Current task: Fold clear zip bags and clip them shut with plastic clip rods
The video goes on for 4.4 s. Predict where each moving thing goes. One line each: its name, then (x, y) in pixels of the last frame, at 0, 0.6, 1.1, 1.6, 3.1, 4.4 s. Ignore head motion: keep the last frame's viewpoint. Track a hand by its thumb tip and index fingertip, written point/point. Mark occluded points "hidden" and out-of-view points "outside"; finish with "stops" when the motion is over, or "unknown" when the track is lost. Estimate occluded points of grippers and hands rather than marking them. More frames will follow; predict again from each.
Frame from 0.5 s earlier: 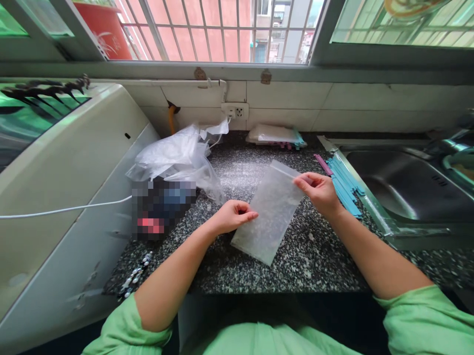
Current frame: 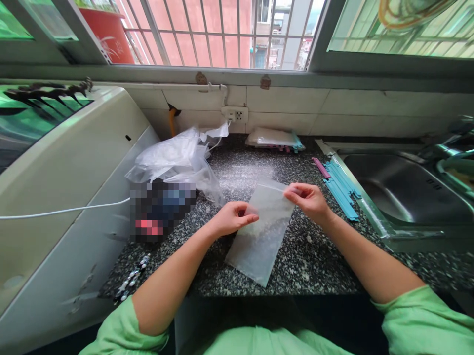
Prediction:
small clear zip bag: (261, 233) (250, 233) (248, 232) (244, 234) (244, 238) (242, 238)
blue plastic clip rod: hidden hidden (340, 200) (327, 197) (267, 203) (255, 202)
left hand: (257, 219)/(254, 220) (254, 208)/(251, 213) (253, 203)/(247, 212) (252, 205)/(251, 207) (250, 207)/(251, 207) (255, 204)/(248, 207)
right hand: (283, 193)/(286, 198) (286, 188)/(285, 189) (333, 189)/(337, 191) (319, 190)/(325, 192) (275, 206)/(274, 209) (273, 207)/(272, 206)

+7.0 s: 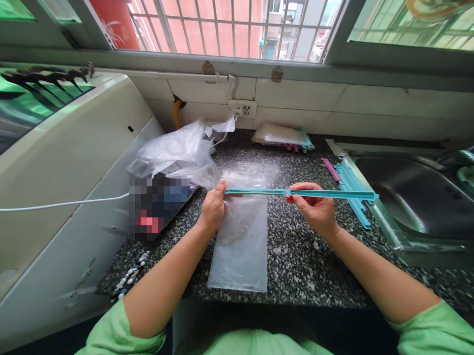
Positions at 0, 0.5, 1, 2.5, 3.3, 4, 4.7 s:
small clear zip bag: (241, 238) (239, 240) (241, 238) (255, 242) stops
blue plastic clip rod: (293, 193) (294, 194) (292, 198) (297, 202) (288, 202) (262, 200) (261, 205)
left hand: (226, 177)/(238, 198) (227, 178)/(237, 197) (235, 180)/(243, 203) (255, 196)/(251, 207) (251, 196)/(246, 201) (250, 198)/(245, 205) (253, 199)/(243, 212)
right hand: (292, 194)/(294, 190) (291, 197)/(293, 192) (288, 200)/(287, 197) (286, 203)/(286, 203) (287, 206)/(285, 203) (288, 208)/(280, 199) (285, 210)/(276, 199)

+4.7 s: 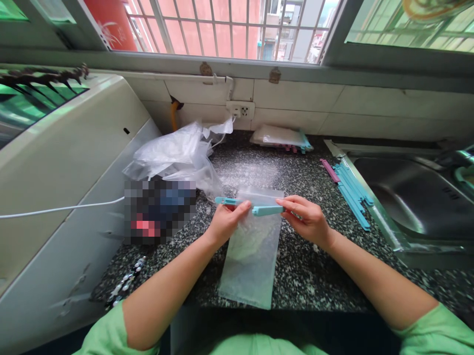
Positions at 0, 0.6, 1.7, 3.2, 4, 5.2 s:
small clear zip bag: (253, 247) (256, 245) (263, 240) (275, 209) (262, 252) (248, 213)
blue plastic clip rod: (259, 208) (258, 210) (262, 199) (281, 176) (257, 209) (229, 184)
left hand: (251, 202)/(242, 215) (258, 204)/(244, 218) (248, 198)/(245, 198) (267, 225)/(242, 232) (261, 214)/(258, 213) (234, 191)/(236, 199)
right hand: (284, 213)/(274, 202) (282, 212)/(282, 206) (283, 205)/(290, 185) (301, 191)/(301, 189) (278, 214)/(277, 210) (271, 236)/(280, 241)

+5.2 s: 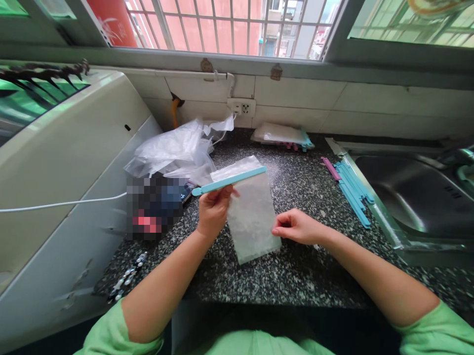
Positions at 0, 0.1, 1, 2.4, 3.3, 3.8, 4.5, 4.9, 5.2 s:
small clear zip bag: (249, 209) (250, 211) (253, 237) (280, 133) stops
blue plastic clip rod: (230, 180) (232, 182) (253, 194) (305, 130) (302, 137) stops
large clear zip bag: (173, 152) (173, 152) (173, 152) (173, 152) (173, 152) (173, 152) (182, 152) (216, 154) (247, 168)
left hand: (235, 187)/(237, 196) (236, 187)/(238, 196) (253, 201)/(252, 202) (264, 137)/(253, 132) (270, 159)/(273, 158) (222, 182)/(225, 180) (179, 173)/(179, 167) (184, 174)/(188, 178) (200, 177)/(214, 186)
right hand: (271, 233)/(280, 238) (271, 234)/(281, 239) (281, 205)/(279, 195) (304, 141)/(307, 144) (281, 157)/(283, 160) (219, 158)/(225, 164) (187, 131)/(189, 133) (254, 113)/(252, 118) (303, 146)/(296, 148)

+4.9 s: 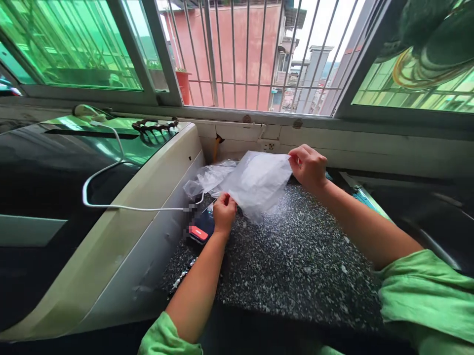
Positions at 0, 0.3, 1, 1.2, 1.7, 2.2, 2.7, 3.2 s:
large clear zip bag: (256, 181) (281, 193) (304, 237) (308, 246) (310, 266) (303, 259) (312, 242) (316, 241)
left hand: (233, 195)/(235, 198) (246, 198)/(256, 206) (288, 226)/(288, 227) (293, 241)/(293, 242) (292, 328)/(298, 325) (289, 230)/(281, 220) (286, 197)/(280, 204) (279, 213)/(275, 202)
right hand: (291, 155)/(287, 158) (328, 179)/(323, 181) (342, 228)/(337, 219) (341, 236)/(335, 233) (331, 224)/(333, 227) (331, 223)/(338, 230) (340, 224)/(342, 230) (340, 221)/(343, 223)

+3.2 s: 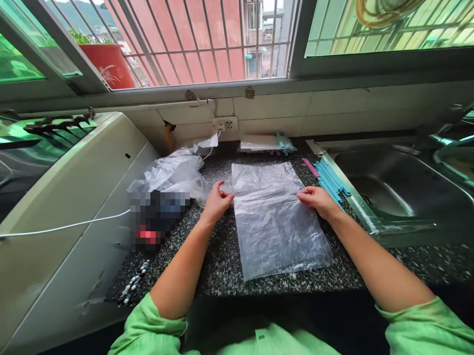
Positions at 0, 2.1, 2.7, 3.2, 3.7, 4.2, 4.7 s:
large clear zip bag: (276, 217) (268, 205) (270, 201) (266, 203) (266, 203) (258, 197) (268, 212)
right hand: (293, 194)/(299, 195) (294, 206)/(297, 210) (299, 199)/(304, 206) (294, 209)/(296, 212) (278, 224)/(283, 226) (286, 215)/(281, 217) (296, 208)/(291, 208)

